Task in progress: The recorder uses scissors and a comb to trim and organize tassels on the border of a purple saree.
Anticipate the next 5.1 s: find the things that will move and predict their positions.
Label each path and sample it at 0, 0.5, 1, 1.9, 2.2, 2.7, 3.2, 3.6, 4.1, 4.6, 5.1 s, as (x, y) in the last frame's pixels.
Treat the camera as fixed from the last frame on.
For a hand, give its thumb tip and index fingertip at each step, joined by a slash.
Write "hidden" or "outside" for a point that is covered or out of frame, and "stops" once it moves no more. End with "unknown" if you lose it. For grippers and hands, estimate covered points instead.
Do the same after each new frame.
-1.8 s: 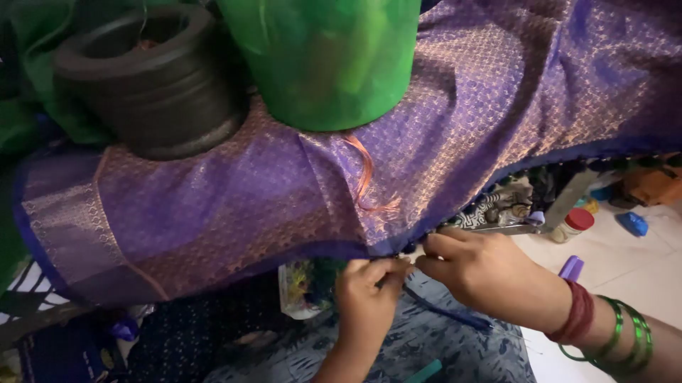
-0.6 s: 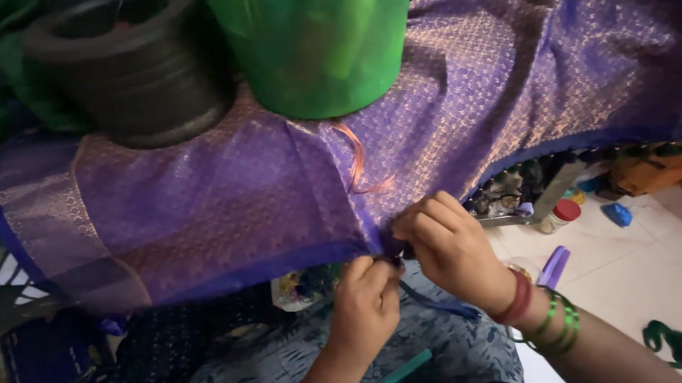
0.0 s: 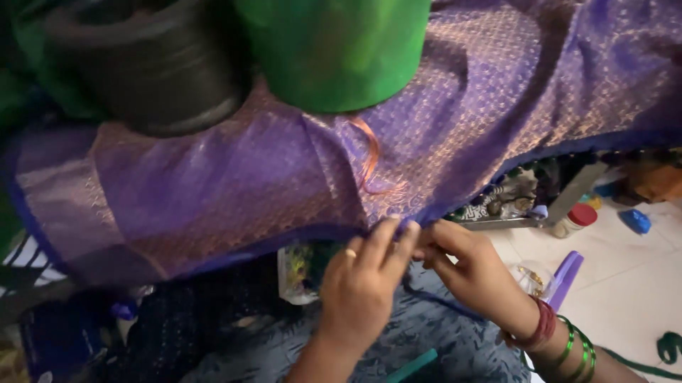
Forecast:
black-handled scissors: hidden hidden hidden hidden hidden hidden hidden hidden hidden (477, 318) (504, 317)
purple saree with gold pattern: (357, 172) (356, 179) (355, 180) (354, 182) (352, 180) (353, 179) (354, 180) (371, 187) (354, 204) (341, 219) (341, 211)
left hand: (394, 257)/(409, 225) (381, 259)/(386, 247) (377, 243)/(371, 248) (392, 256)/(394, 256) (404, 259)/(396, 255) (387, 250)/(381, 253) (397, 272)/(395, 269) (395, 283)/(391, 282) (371, 267)/(371, 266) (371, 284)/(370, 284) (368, 257)/(369, 243)
right hand: (425, 254)/(423, 247) (426, 253)/(417, 245) (432, 256)/(407, 248) (412, 265)/(394, 250) (414, 254)/(410, 242) (439, 248)/(443, 247) (424, 281)/(417, 271) outside unknown

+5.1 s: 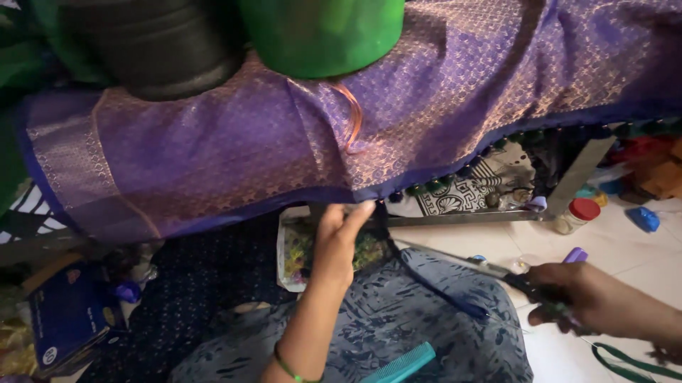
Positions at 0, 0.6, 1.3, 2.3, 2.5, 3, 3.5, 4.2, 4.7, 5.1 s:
black-handled scissors: (496, 272) (481, 215) (476, 257) (457, 362) stops
navy thread bundle with needle: (428, 284) (424, 273) (426, 273) (426, 266) (446, 253) (507, 249) (628, 291) (496, 271) (501, 275) hidden
purple saree with gold pattern: (343, 144) (342, 137) (351, 137) (351, 137) (351, 137) (351, 137) (357, 137) (367, 126) (363, 128) (359, 133)
left hand: (368, 206)/(370, 195) (384, 210)/(397, 214) (356, 220)/(365, 217) (331, 228)/(324, 229) (401, 258)/(397, 245) (387, 263)/(394, 251) (396, 208)/(396, 203) (387, 220)/(391, 220) (387, 227)/(394, 226) (386, 227)/(391, 225)
right hand: (531, 322)/(532, 304) (521, 268)/(524, 230) (520, 302)/(522, 279) (524, 281)/(523, 270) (514, 261)/(515, 247) unknown

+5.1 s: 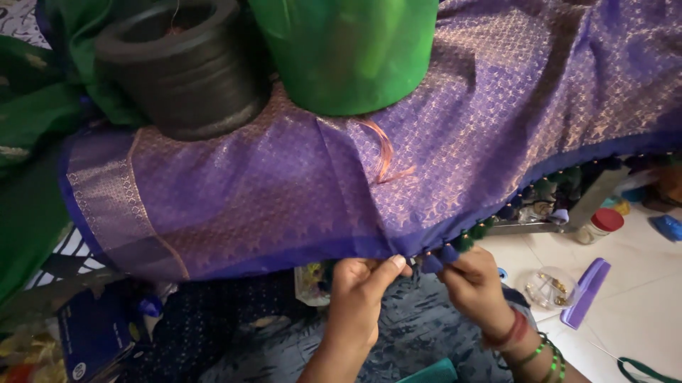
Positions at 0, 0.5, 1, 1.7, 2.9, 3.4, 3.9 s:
navy thread bundle with needle: hidden hidden hidden (416, 275) hidden hidden (441, 341)
purple saree with gold pattern: (375, 183) (373, 186) (358, 187) (358, 188) (358, 182) (376, 198) (371, 188)
left hand: (401, 261)/(406, 259) (394, 251)/(406, 270) (399, 242)/(408, 260) (395, 251)/(413, 269) (384, 228)/(395, 251) (381, 258)/(390, 243) (389, 258)/(404, 257)
right hand: (441, 266)/(432, 258) (410, 273)/(417, 265) (421, 252)/(419, 245) (442, 213)/(441, 216) unknown

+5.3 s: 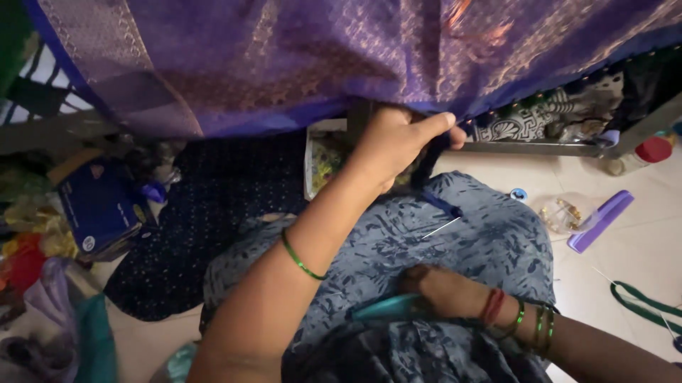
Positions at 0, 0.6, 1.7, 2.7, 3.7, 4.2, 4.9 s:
teal comb: (386, 307) (534, 177) (468, 245) (431, 281) stops
navy thread bundle with needle: (426, 176) (429, 163) (425, 196) (424, 200) (436, 203) (435, 204) (427, 201)
purple saree with gold pattern: (416, 59) (421, 29) (424, 49) (427, 72) (423, 69) (428, 64) (418, 62)
left hand: (451, 122)/(459, 133) (437, 132)/(444, 143) (430, 143)/(442, 150) (446, 165)/(453, 173) (441, 157)/(436, 162) (443, 158)/(432, 164) (431, 157)/(423, 163)
right hand: (417, 303)/(399, 291) (522, 180)/(497, 166) (488, 260)/(461, 238) (453, 186)/(439, 190) outside outside (477, 75)/(497, 60)

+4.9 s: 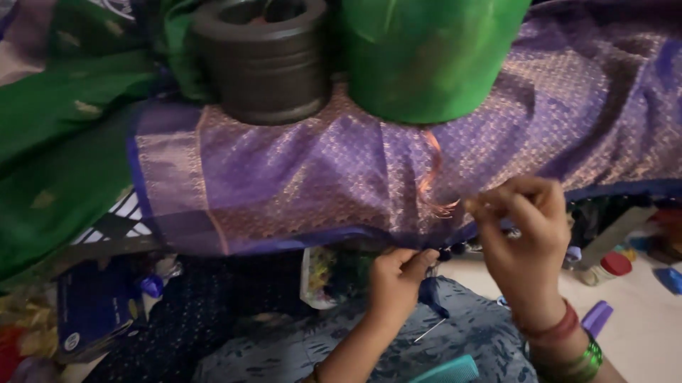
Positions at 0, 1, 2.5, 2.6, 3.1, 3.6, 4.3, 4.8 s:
navy thread bundle with needle: (430, 293) (445, 292) (435, 287) (434, 288) (430, 297) (426, 299) (430, 296) (424, 285)
purple saree with gold pattern: (421, 179) (423, 178) (432, 170) (435, 170) (437, 164) stops
right hand: (471, 203)/(485, 196) outside (508, 309)/(490, 278) (501, 280)/(490, 261) (430, 264)/(407, 253) (424, 235)/(409, 221) (422, 252)/(410, 240) (432, 261)/(429, 239)

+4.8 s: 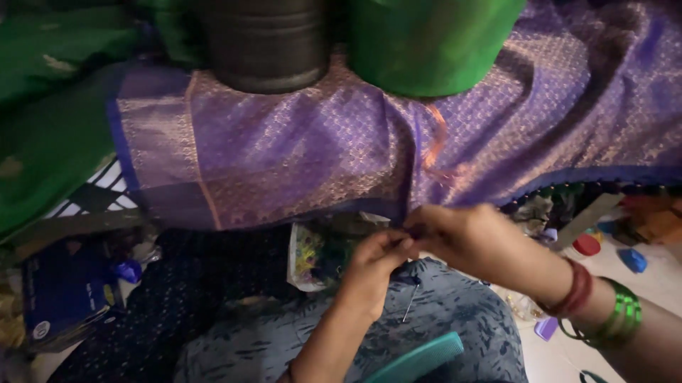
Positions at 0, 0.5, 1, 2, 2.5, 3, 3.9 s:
left hand: (408, 245)/(410, 241) (407, 251)/(398, 242) (418, 247)/(414, 242) (417, 241)/(412, 240) (423, 248)/(422, 245) (419, 244)/(410, 250) (426, 253)/(422, 255)
right hand: (418, 249)/(415, 227) (429, 251)/(397, 239) (432, 236)/(433, 231) (428, 237)/(427, 238) (453, 248)/(436, 239) (437, 250)/(425, 233) (447, 247)/(447, 242)

